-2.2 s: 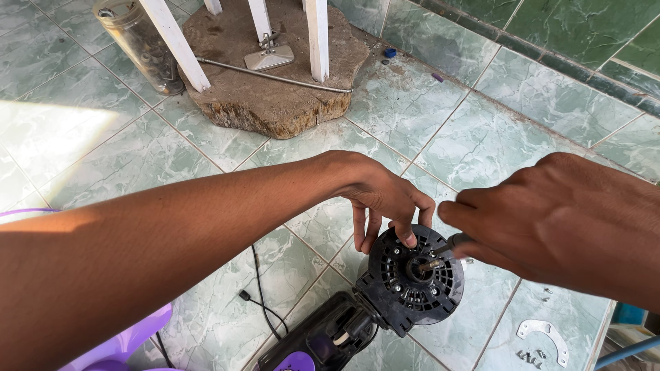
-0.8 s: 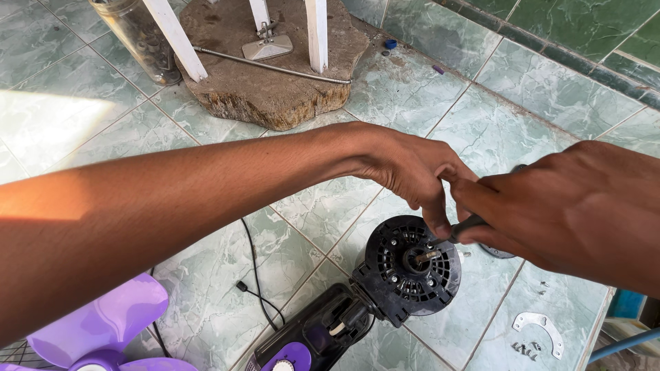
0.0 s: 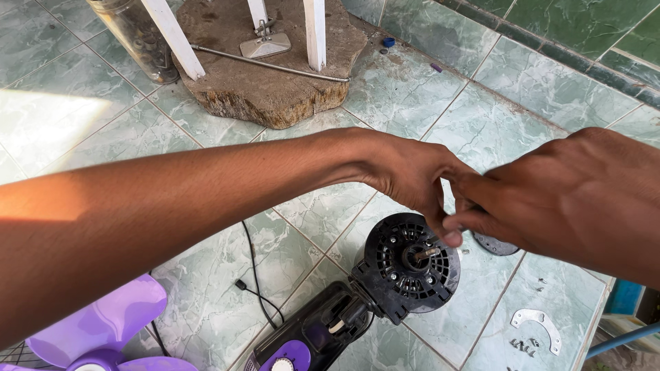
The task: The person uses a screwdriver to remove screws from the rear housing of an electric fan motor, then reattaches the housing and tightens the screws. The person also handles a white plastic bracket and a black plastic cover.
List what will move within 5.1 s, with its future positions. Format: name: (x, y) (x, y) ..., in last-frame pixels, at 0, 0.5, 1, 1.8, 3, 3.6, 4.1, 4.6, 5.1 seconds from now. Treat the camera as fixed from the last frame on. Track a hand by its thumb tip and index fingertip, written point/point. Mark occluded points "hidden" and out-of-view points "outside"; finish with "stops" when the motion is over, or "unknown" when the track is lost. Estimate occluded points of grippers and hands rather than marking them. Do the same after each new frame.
black-handled screwdriver: (459, 227) (468, 225) (459, 231) (468, 221) (446, 234) (446, 227) (447, 221) (436, 263) (408, 268)
left hand: (445, 246)/(471, 220) (445, 248)/(466, 226) (443, 250)/(467, 225) (449, 255)/(461, 230) (435, 224)/(431, 231) (420, 221)/(420, 243) (425, 218)/(421, 239) (429, 215)/(429, 234) (430, 215)/(428, 239)
right hand: (481, 236)/(491, 209) (476, 246)/(480, 216) (479, 240)/(486, 211) (480, 241)/(498, 221) (475, 242)/(512, 243) (480, 232)/(502, 223) (461, 234)/(505, 237) (492, 254)/(466, 235) (481, 271)/(452, 252)

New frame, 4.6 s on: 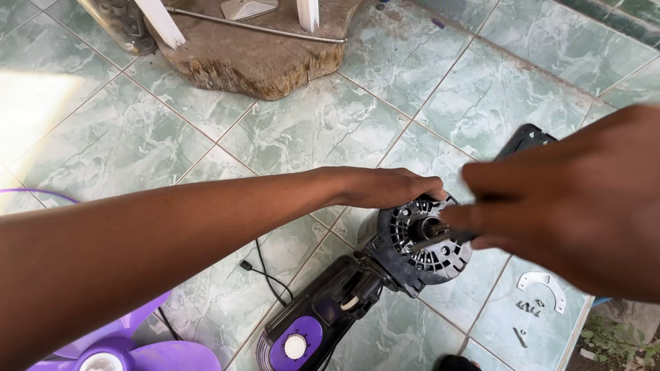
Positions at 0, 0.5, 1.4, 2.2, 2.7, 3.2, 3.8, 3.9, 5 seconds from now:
black fan motor and stand assembly: (407, 250) (404, 247) (403, 249) (394, 249) (395, 243) (375, 249) (391, 239) (386, 236) (424, 221)
black-handled screwdriver: (452, 234) (423, 241) (424, 240) hidden hidden hidden hidden hidden (444, 279)
left hand: (441, 184)/(439, 203) (442, 184)/(438, 209) (442, 183)/(439, 200) (443, 181)/(443, 200) (440, 185)/(438, 206) (425, 185)/(428, 209) (428, 183)/(427, 207) (426, 182)/(425, 205) (398, 249)/(437, 214)
right hand: (511, 221)/(483, 203) (500, 239)/(468, 221) (507, 230)/(446, 222) (470, 252)/(460, 232) (460, 247)/(481, 234) (428, 259)/(446, 253) (435, 257)/(424, 232) (423, 252)/(430, 221) (452, 282)/(460, 272)

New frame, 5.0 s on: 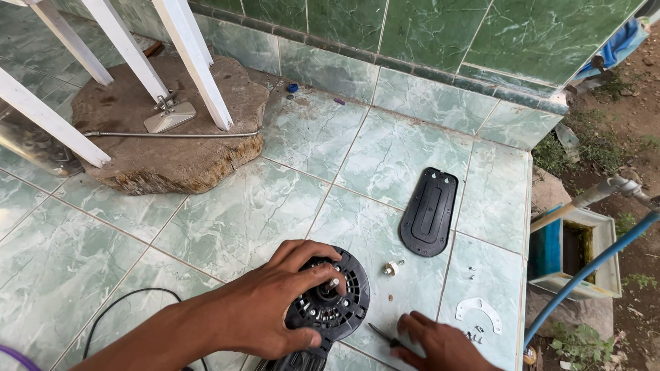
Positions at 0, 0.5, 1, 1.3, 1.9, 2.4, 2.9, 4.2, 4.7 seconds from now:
black fan motor and stand assembly: (330, 304) (328, 298) (298, 327) (274, 358) (268, 354) (262, 305) (255, 306) (254, 277) (259, 273)
black-handled screwdriver: (394, 342) (403, 356) stops
white knob with metal bolt: (392, 268) (392, 268) (392, 268) (392, 268) (392, 268) (406, 265) (397, 276) (325, 286) (332, 286)
left hand: (309, 340)/(340, 294) (323, 330)/(328, 305) outside/(243, 357) outside outside/(242, 367) (297, 345)/(280, 327) (290, 349)/(281, 341) (262, 294)/(273, 271) (267, 291)/(280, 272)
right hand: (398, 345)/(405, 331) (478, 312)/(472, 293) (480, 310)/(484, 300) (479, 313)/(480, 297) (438, 287)/(433, 271) (401, 275)/(404, 263) (392, 285)/(396, 271) (318, 296)/(329, 284) (322, 295)/(333, 284)

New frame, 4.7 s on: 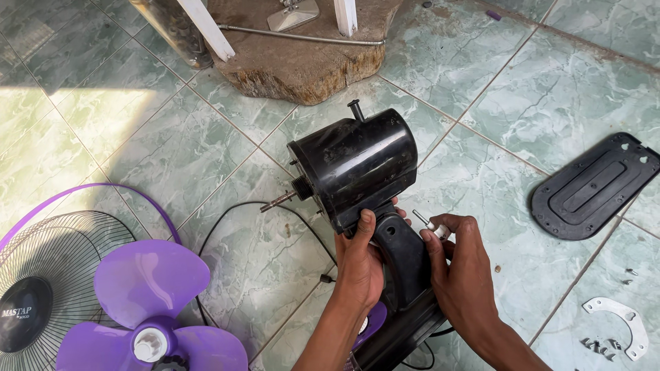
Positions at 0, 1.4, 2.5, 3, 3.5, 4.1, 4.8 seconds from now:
black fan motor and stand assembly: (363, 191) (393, 191) (414, 190) (437, 202) (429, 203) (431, 205) (439, 201)
white knob with metal bolt: (436, 229) (431, 240) (440, 250) (463, 258) (449, 260) (453, 266) (458, 272)
left hand: (370, 212)/(384, 197) (415, 218)/(402, 200) (442, 234)/(428, 218) (448, 253)/(437, 230) (449, 256)/(436, 236) (444, 259)/(440, 246) (446, 262)/(441, 246)
right hand: (425, 235)/(440, 227) (424, 265)/(428, 237) (446, 265)/(457, 270) (451, 265)/(459, 274) (468, 274)/(460, 253) (456, 272)/(454, 276) (455, 277)/(456, 278)

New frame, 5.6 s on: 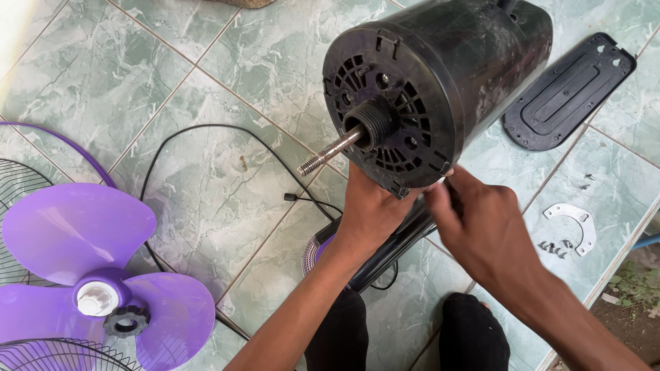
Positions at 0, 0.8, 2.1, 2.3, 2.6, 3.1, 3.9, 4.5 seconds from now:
left hand: (436, 179)/(435, 166) (433, 195)/(407, 136) (430, 206)/(393, 133) (432, 204)/(399, 136) (434, 205)/(402, 138) (430, 204)/(401, 136) (434, 201)/(395, 129) (433, 200)/(407, 137)
right hand: (432, 185)/(441, 190) (427, 192)/(451, 184) (438, 188)/(458, 204) (435, 193)/(453, 186) (435, 188)/(453, 200) (434, 187)/(455, 189) (428, 192)/(442, 202) (432, 188)/(449, 189)

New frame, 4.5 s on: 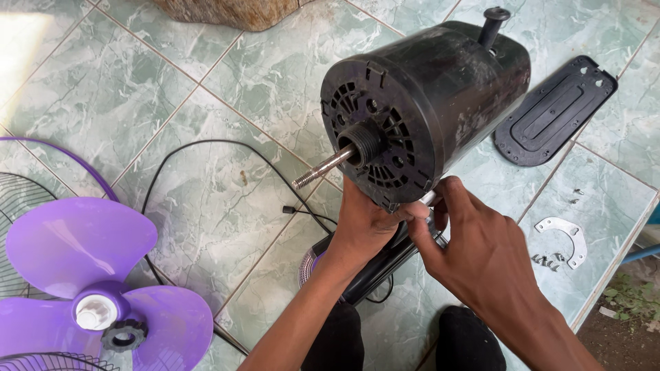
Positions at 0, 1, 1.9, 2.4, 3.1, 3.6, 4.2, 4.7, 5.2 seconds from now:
black fan motor and stand assembly: (419, 129) (423, 132) (428, 135) (414, 126) (425, 55) (438, 56) (454, 70) (422, 49) (420, 25)
white knob with metal bolt: (428, 200) (434, 206) (427, 199) (424, 196) (443, 139) hidden hidden (433, 135) (434, 95)
left hand: (420, 215)/(397, 157) (427, 218)/(404, 168) (429, 221)/(403, 163) (419, 208)/(403, 167) (450, 131)/(432, 99) (440, 123)/(416, 85) (443, 133)/(429, 108) (430, 114)/(421, 104) (435, 86)/(425, 76)
right hand: (421, 204)/(439, 206) (425, 194)/(421, 222) (422, 214)/(436, 210) (431, 194)/(429, 221) (425, 140)/(444, 118) (440, 123)/(434, 147) (439, 150)/(440, 150) (413, 127)/(426, 117) (426, 91)/(424, 127)

